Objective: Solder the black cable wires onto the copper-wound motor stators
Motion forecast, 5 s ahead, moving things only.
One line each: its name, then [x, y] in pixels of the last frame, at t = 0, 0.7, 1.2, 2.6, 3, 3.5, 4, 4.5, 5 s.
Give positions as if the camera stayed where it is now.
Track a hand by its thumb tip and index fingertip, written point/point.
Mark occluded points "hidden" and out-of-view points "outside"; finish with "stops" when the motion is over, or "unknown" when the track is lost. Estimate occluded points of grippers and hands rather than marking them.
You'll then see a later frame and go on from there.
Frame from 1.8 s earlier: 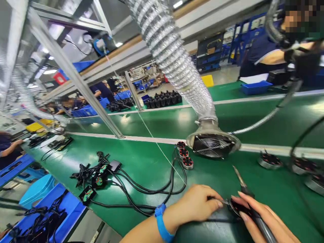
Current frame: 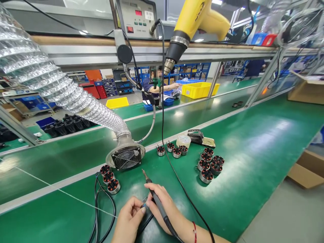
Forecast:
soldering iron: [158, 204] [160, 202] [157, 206] [158, 203] [157, 198] [180, 215] [179, 224] [180, 223] [172, 207]
thin solder wire: [81, 201] [80, 202] [76, 202] [75, 201] [75, 202] [82, 203] [87, 201] stops
left hand: [147, 205]/[141, 211] [142, 209]/[139, 216] [141, 206]/[140, 210] [140, 206]/[140, 207] [141, 204]/[140, 206] [142, 203]/[143, 207] stops
right hand: [152, 202]/[144, 187] [152, 200]/[145, 186] [148, 202]/[142, 190] [151, 199]/[143, 189] [148, 193]/[144, 183] [166, 207]/[166, 200] [165, 218]/[164, 213] [166, 217]/[164, 211] [160, 204]/[155, 188]

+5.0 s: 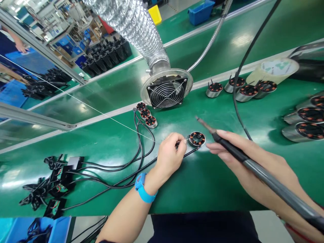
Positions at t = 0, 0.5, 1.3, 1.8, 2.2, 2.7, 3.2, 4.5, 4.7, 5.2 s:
soldering iron: [246, 160] [214, 148] [210, 149] [210, 150] [210, 148] [210, 149] [206, 144] [242, 173] [242, 172] [241, 170]
thin solder wire: [132, 130] [131, 129] [128, 129] [128, 125] [128, 120] [128, 123] [128, 130] [136, 136] stops
right hand: [219, 151]/[212, 132] [197, 140]/[193, 128] [193, 142]/[192, 127] [192, 142]/[193, 125] [191, 142]/[193, 126] [197, 141]/[189, 130] [193, 138]/[187, 127] [217, 161]/[213, 154] [219, 161]/[214, 154] [218, 160]/[214, 152]

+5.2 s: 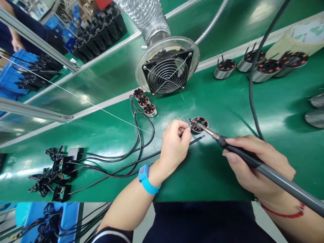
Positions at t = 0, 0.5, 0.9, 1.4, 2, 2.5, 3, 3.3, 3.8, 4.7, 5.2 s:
soldering iron: [256, 162] [245, 157] [237, 144] [211, 133] [206, 133] [206, 133] [217, 126] [216, 132] [212, 140] [212, 137] [207, 140]
thin solder wire: [134, 126] [133, 125] [131, 124] [129, 122] [124, 120] [123, 120] [122, 119] [123, 120] [123, 118] [122, 118] [120, 119]
copper-wound motor stator: [199, 125] [199, 125] [198, 125] [196, 123] [193, 129] [193, 129] [197, 132] [199, 139] [200, 146] [199, 147] [193, 139]
black power cable: [117, 176] [117, 177] [115, 179] [113, 179] [110, 180] [109, 180] [109, 180] [110, 181] stops
left hand: [187, 130]/[188, 130] [187, 129]/[187, 128] [187, 128]/[187, 128] [186, 127]/[183, 123] [187, 128]/[184, 132] [187, 129]/[184, 132] [188, 131]/[184, 134] [185, 131]/[183, 133] [189, 136]/[185, 139] [188, 134]/[182, 137] [180, 128]/[178, 132]
right hand: [227, 150]/[223, 141] [219, 147]/[222, 130] [209, 136]/[201, 126] [199, 128]/[192, 120] [196, 130]/[187, 120] [194, 132]/[187, 119] [198, 126]/[196, 111] [194, 129]/[190, 118] [198, 135]/[186, 127] [191, 132]/[185, 119] [192, 135]/[186, 123]

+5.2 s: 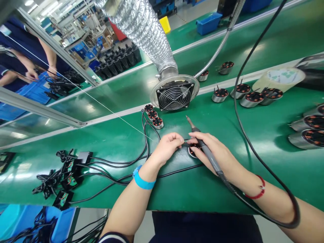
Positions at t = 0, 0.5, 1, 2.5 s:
soldering iron: [207, 151] [220, 142] [202, 153] [208, 151]
left hand: [184, 140]/[182, 143] [189, 145]/[187, 147] stops
right hand: [194, 146]/[189, 136] [198, 138]/[196, 129] [196, 146]/[186, 143] [193, 147]/[190, 137]

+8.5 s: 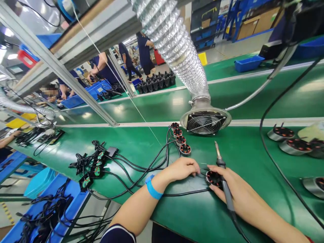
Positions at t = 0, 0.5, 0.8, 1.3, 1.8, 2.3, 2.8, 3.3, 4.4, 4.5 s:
soldering iron: [225, 184] [227, 184] [228, 184] [229, 183] [236, 177] [264, 184] [264, 189] [255, 188] [257, 182] [251, 180]
thin solder wire: [153, 134] [155, 133] [157, 133] [156, 132] [157, 136] [156, 140] [163, 138] stops
copper-wound motor stator: [214, 178] [215, 178] [215, 176] [218, 175] [222, 169] stops
black power cable: [177, 194] [177, 194] [177, 194] [177, 194] [177, 194] [209, 183] [212, 187] [207, 193] [127, 180] [127, 181]
left hand: [195, 170]/[198, 174] [206, 168]/[204, 172] [210, 167]/[205, 171] [213, 171]/[208, 176] [213, 181]/[213, 182] [215, 186]/[206, 182] [222, 187]/[212, 188] [214, 173]/[215, 189] [211, 168]/[210, 169] [209, 166]/[208, 166]
right hand: [212, 182]/[209, 169] [216, 184]/[209, 172] [217, 181]/[211, 170] [217, 179]/[212, 168] [225, 175]/[218, 162] [237, 171]/[238, 160] [235, 177]/[235, 163] [229, 179]/[233, 165] [233, 170]/[235, 157] [232, 169]/[233, 157]

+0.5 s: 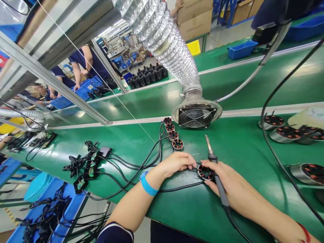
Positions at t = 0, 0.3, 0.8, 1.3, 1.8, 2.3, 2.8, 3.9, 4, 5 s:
soldering iron: [218, 177] [218, 177] [220, 176] [226, 169] [252, 175] [252, 181] [243, 181] [246, 173] [241, 171] hidden
thin solder wire: [144, 130] [146, 130] [144, 130] [147, 134] [145, 138] [151, 136] [151, 135] [152, 135] [151, 136] [152, 138]
copper-wound motor stator: [206, 171] [206, 170] [209, 168] [214, 162] stops
black power cable: [172, 190] [172, 190] [172, 190] [172, 190] [201, 176] [204, 180] [199, 186] [120, 180] [119, 181] [120, 177]
left hand: [197, 162]/[196, 166] [201, 161]/[196, 165] [204, 165]/[199, 170] [204, 175]/[205, 175] [205, 180]/[197, 176] [211, 181]/[203, 182] [204, 167]/[206, 182] [202, 162]/[201, 163] [200, 160]/[199, 161] [198, 158]/[198, 160]
right hand: [207, 177]/[201, 166] [208, 174]/[202, 163] [208, 172]/[204, 161] [216, 167]/[209, 155] [226, 164]/[228, 152] [224, 170]/[225, 156] [218, 173]/[222, 159] [224, 162]/[225, 150] [223, 161]/[224, 149] unknown

